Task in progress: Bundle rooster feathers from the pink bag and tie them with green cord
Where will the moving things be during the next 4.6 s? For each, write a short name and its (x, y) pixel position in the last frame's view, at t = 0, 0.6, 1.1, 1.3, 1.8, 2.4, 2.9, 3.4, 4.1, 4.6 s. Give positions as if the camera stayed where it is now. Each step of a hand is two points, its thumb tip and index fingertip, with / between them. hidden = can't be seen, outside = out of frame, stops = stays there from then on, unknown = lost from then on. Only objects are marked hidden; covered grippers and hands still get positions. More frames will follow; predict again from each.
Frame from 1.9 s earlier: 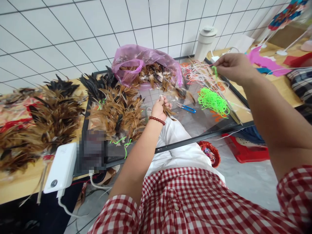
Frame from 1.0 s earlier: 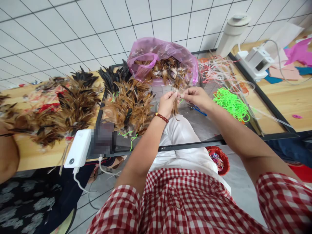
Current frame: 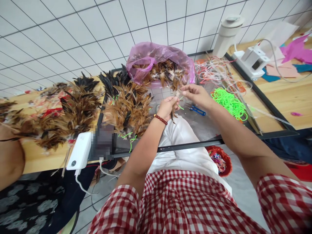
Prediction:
brown rooster feather bundle: (175, 109) (182, 107) (174, 115) (176, 115) (171, 105) (176, 108) (175, 111) (175, 110) (175, 108) (173, 108)
short green cord: (181, 107) (187, 105) (186, 104) (186, 103) (169, 89) (174, 93) (176, 94) stops
left hand: (179, 96)/(179, 101) (184, 108)/(182, 113) (178, 104)/(178, 108) (187, 105)/(184, 109) (174, 89)/(173, 96) (179, 96)/(178, 102) (185, 95)/(180, 103) (185, 95)/(182, 100) (183, 93)/(180, 98) (179, 91)/(179, 94)
right hand: (179, 96)/(181, 95) (180, 100)/(185, 102) (177, 104)/(181, 105) (179, 97)/(185, 99) (178, 97)/(178, 95) (176, 99)/(177, 100) (178, 99)/(178, 92) (180, 99)/(182, 98) (178, 96)/(180, 95) (177, 99)/(179, 100)

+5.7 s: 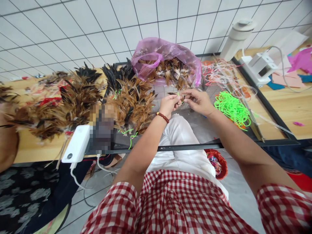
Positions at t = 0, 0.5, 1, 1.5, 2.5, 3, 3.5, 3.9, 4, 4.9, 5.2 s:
brown rooster feather bundle: (181, 100) (177, 97) (176, 97) (182, 102) (194, 94) (193, 90) (188, 88) (190, 93) (189, 93) (186, 95) (182, 88)
left hand: (185, 95)/(181, 99) (184, 103)/(183, 108) (182, 100)/(184, 105) (183, 99)/(183, 99) (177, 98)/(182, 96) (180, 93)/(182, 96) (181, 94)/(181, 96) (175, 93)/(176, 94) (174, 93)/(175, 93) (190, 95)/(179, 100) (188, 98)/(178, 95)
right hand: (182, 102)/(180, 94) (182, 100)/(183, 95) (183, 97)/(184, 91) (183, 97)/(187, 99) (178, 102)/(183, 102) (181, 96)/(186, 96) (181, 96)/(183, 96) (179, 100)/(184, 102) (178, 102)/(183, 103) (184, 99)/(183, 99) (187, 96)/(185, 96)

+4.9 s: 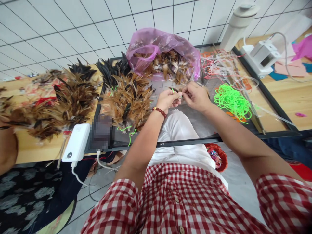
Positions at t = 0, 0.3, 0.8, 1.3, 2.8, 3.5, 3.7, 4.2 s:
brown rooster feather bundle: (184, 90) (181, 82) (169, 74) (116, 114) (131, 117) stops
short green cord: (174, 91) (176, 93) (177, 80) (120, 129) (128, 136) stops
left hand: (188, 90)/(177, 95) (186, 93)/(176, 90) (179, 87)/(173, 81) (123, 131)/(116, 126) (170, 87)/(171, 84) (182, 87)/(181, 83) (179, 84)/(177, 82) (174, 85)/(175, 81)
right hand: (183, 94)/(181, 94) (185, 91)/(184, 91) (185, 89)/(183, 86) (182, 94)/(181, 93) (185, 90)/(183, 88) (176, 77)/(181, 82) (174, 80)/(180, 84) (174, 81)/(180, 84)

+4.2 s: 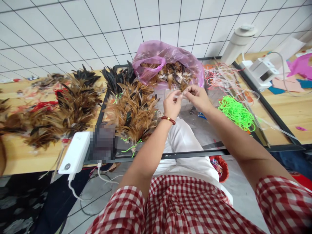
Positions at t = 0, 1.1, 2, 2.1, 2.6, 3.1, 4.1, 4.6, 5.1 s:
blue thread snips: (202, 116) (202, 116) (202, 116) (202, 116) (202, 116) (205, 118) (216, 113) stops
left hand: (180, 95)/(180, 91) (179, 98)/(181, 100) (188, 98)/(186, 102) (190, 97)/(188, 101) (183, 92)/(183, 95) (178, 92)/(177, 93) (181, 94)/(180, 96) (187, 102)/(188, 103) (183, 96)/(183, 99)
right hand: (181, 92)/(185, 95) (187, 96)/(184, 96) (180, 92)/(183, 95) (181, 92)/(185, 94) (194, 100)/(195, 100) (205, 118)/(207, 118) (207, 91)/(204, 90) (192, 99)/(190, 99) (205, 92)/(204, 90)

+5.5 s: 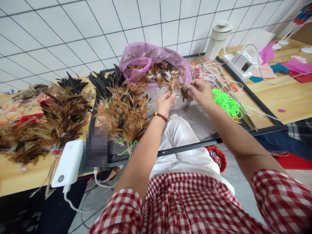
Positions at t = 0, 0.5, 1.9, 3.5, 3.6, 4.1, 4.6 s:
brown rooster feather bundle: (173, 87) (175, 88) (175, 87) (181, 95) (184, 95) (175, 92) (178, 88)
left hand: (177, 92)/(174, 95) (182, 95)/(180, 97) (182, 94)/(177, 97) (177, 99)/(181, 98) (175, 98)/(179, 98) (175, 91)/(174, 95) (184, 100)/(183, 103)
right hand: (184, 85)/(186, 89) (192, 78)/(190, 83) unknown

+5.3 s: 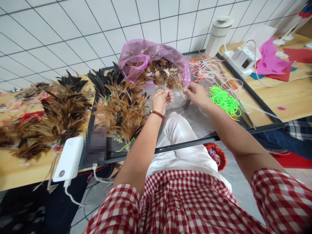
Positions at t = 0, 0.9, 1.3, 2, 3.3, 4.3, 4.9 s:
brown rooster feather bundle: (170, 84) (177, 90) (177, 87) (169, 82) (175, 87) (174, 82) (185, 88)
left hand: (170, 88)/(169, 92) (179, 90)/(178, 94) (184, 94)/(182, 99) (174, 87)/(174, 90) (180, 90)/(179, 95) (179, 89)/(178, 95) (186, 95)/(185, 99)
right hand: (180, 89)/(182, 93) (171, 100)/(173, 86) (179, 92)/(181, 96) (184, 92)/(185, 92) (175, 89)/(179, 91) (186, 79)/(190, 83) (176, 93)/(182, 95)

